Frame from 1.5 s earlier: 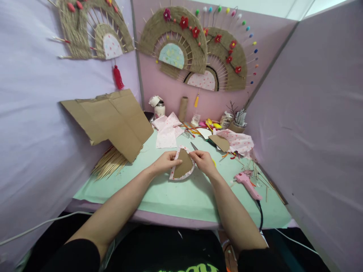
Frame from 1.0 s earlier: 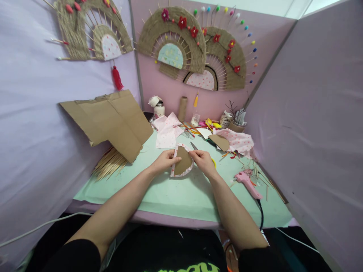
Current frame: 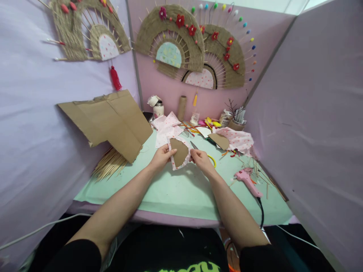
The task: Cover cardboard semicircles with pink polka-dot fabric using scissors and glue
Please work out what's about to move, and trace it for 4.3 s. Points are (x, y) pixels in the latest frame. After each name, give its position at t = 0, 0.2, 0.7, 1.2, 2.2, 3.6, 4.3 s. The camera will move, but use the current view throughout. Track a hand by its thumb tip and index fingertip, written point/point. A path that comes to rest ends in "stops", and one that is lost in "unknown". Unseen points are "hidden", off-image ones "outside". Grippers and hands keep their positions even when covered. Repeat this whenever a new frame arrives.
left hand: (178, 150)/(179, 146) (176, 148)/(176, 145) (178, 152)/(181, 147) (176, 149)/(179, 148) (183, 159)/(185, 149) (180, 158)/(186, 154) (183, 159)/(186, 157)
right hand: (189, 150)/(190, 160) (186, 153)/(188, 161) (190, 151)/(188, 152) (187, 154)/(186, 156) (187, 155)/(187, 158) (184, 158)/(181, 156) (189, 154)/(185, 149)

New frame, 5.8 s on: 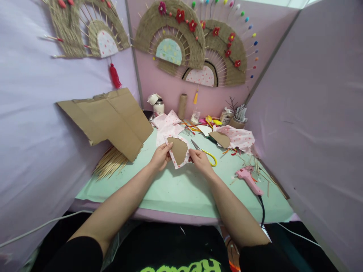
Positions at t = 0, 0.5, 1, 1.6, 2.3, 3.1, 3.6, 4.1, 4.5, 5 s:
cardboard semicircle covered in pink dotted fabric: (178, 151) (173, 147) (173, 144) (165, 146) (162, 144) (152, 142) (152, 141) (153, 141) (153, 140) (164, 142)
scissors with red and yellow handles: (203, 153) (203, 153) (203, 153) (203, 153) (202, 154) (183, 155) (185, 155) (187, 155) (195, 149) (199, 149)
left hand: (174, 143)/(176, 144) (167, 141)/(170, 139) (171, 143)/(172, 142) (170, 146)/(172, 143) (163, 143)/(160, 141) (155, 140)/(153, 137) (156, 140)/(155, 135) (156, 141)/(153, 134) (157, 141)/(154, 133) (167, 146)/(168, 136)
right hand: (189, 148)/(190, 160) (183, 154)/(182, 160) (182, 155)/(184, 160) (194, 146)/(190, 152) (204, 158)/(206, 157) (186, 161)/(186, 147) (187, 160)/(187, 148) (188, 162)/(186, 150) (194, 153)/(196, 145) (199, 150)/(197, 150)

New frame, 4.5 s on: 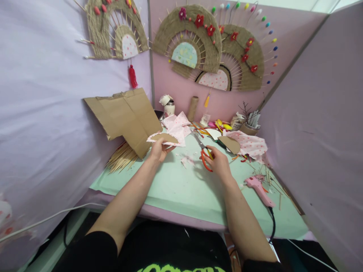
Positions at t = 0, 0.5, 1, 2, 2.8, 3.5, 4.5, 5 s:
cardboard semicircle covered in pink dotted fabric: (164, 139) (174, 142) (181, 147) (190, 177) (188, 182) (187, 175) (202, 143) (202, 143)
scissors with red and yellow handles: (205, 152) (209, 152) (215, 159) stops
left hand: (168, 141)/(165, 133) (177, 146)/(179, 136) (183, 150)/(187, 145) (178, 143)/(178, 144) (180, 146)/(179, 147) (178, 149)/(179, 148) (170, 147)/(173, 145) (168, 146)/(169, 141)
right hand: (203, 156)/(205, 148) (208, 153)/(205, 153) (196, 156)/(191, 161) (192, 160)/(188, 153) (179, 195)/(174, 174) (194, 176)/(199, 171) (213, 144)/(213, 141) (232, 147)/(238, 145)

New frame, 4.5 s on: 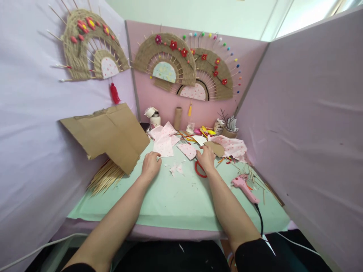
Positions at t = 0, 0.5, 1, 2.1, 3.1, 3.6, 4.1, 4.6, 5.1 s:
plain brown cardboard semicircle: (216, 149) (215, 148) (214, 142) (204, 142) (189, 147) (170, 179) stops
rectangle of pink polka-dot fabric: (163, 147) (163, 147) (165, 147) (187, 192) (178, 180) (169, 183) stops
left hand: (159, 159)/(162, 156) (157, 158)/(157, 152) (159, 153)/(160, 148) (170, 172)/(172, 166) (185, 192)/(178, 178) (155, 198)/(155, 191) (150, 172)/(153, 170) (155, 158)/(158, 156) (164, 171)/(164, 171)
right hand: (200, 151)/(200, 148) (217, 152)/(223, 149) (222, 145)/(221, 142) (213, 144)/(211, 141) (201, 150)/(200, 147) (183, 180)/(182, 177) (183, 184)/(182, 181) (183, 185)/(182, 180) (181, 191)/(182, 177)

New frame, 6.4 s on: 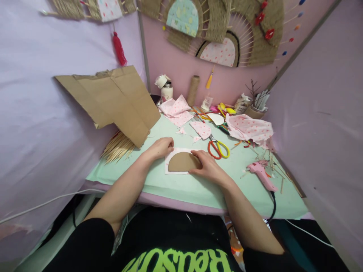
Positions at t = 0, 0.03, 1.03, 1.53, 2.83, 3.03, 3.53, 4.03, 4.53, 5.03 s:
scissors with red and yellow handles: (216, 146) (216, 146) (218, 147) (225, 144) stops
plain brown cardboard semicircle: (184, 162) (184, 162) (186, 162) (190, 162) (188, 154) (190, 157) (191, 161) (192, 158) (191, 155) (188, 151)
pink hot glue gun: (261, 174) (261, 174) (261, 174) (260, 172) (229, 163) (225, 161) (222, 160) (226, 157) stops
left hand: (172, 148)/(173, 147) (170, 147)/(172, 146) (182, 155)/(184, 149) (187, 172)/(189, 156) (180, 156)/(197, 145) (182, 160)/(198, 148) (187, 165)/(201, 151) (186, 163)/(202, 150) (183, 158)/(200, 144) (183, 152)/(197, 141)
right hand: (191, 171)/(190, 152) (191, 171)/(190, 152) (212, 152)/(212, 144) (259, 177)/(271, 174) (232, 171)/(215, 168) (227, 168)/(210, 168) (225, 167)/(209, 168) (228, 163)/(214, 165) (231, 163)/(220, 171) (230, 164)/(221, 171)

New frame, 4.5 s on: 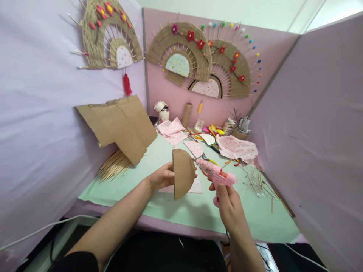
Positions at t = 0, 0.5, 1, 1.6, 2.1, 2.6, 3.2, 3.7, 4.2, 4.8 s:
plain brown cardboard semicircle: (183, 173) (181, 168) (179, 164) (178, 162) (176, 158) (179, 160) (186, 175) (182, 167) (179, 162) (181, 170)
pink hot glue gun: (217, 175) (216, 175) (214, 178) (214, 182) (212, 186) (215, 185) (211, 178) (209, 183) (210, 180) (211, 178)
left hand: (176, 175)/(191, 163) (176, 170)/(189, 159) (175, 165)/(187, 156) (173, 164)/(184, 154) (172, 160)/(180, 151) (175, 163)/(182, 154) (182, 177)/(191, 164) (179, 171)/(188, 160) (175, 163)/(185, 155) (176, 171)/(187, 161)
right hand: (218, 180)/(210, 188) (217, 181)/(211, 189) (215, 183)/(207, 184) (217, 186)/(210, 193) (214, 192)/(209, 200) (218, 191)/(208, 196) (215, 184)/(204, 186) (212, 189)/(204, 193) unknown

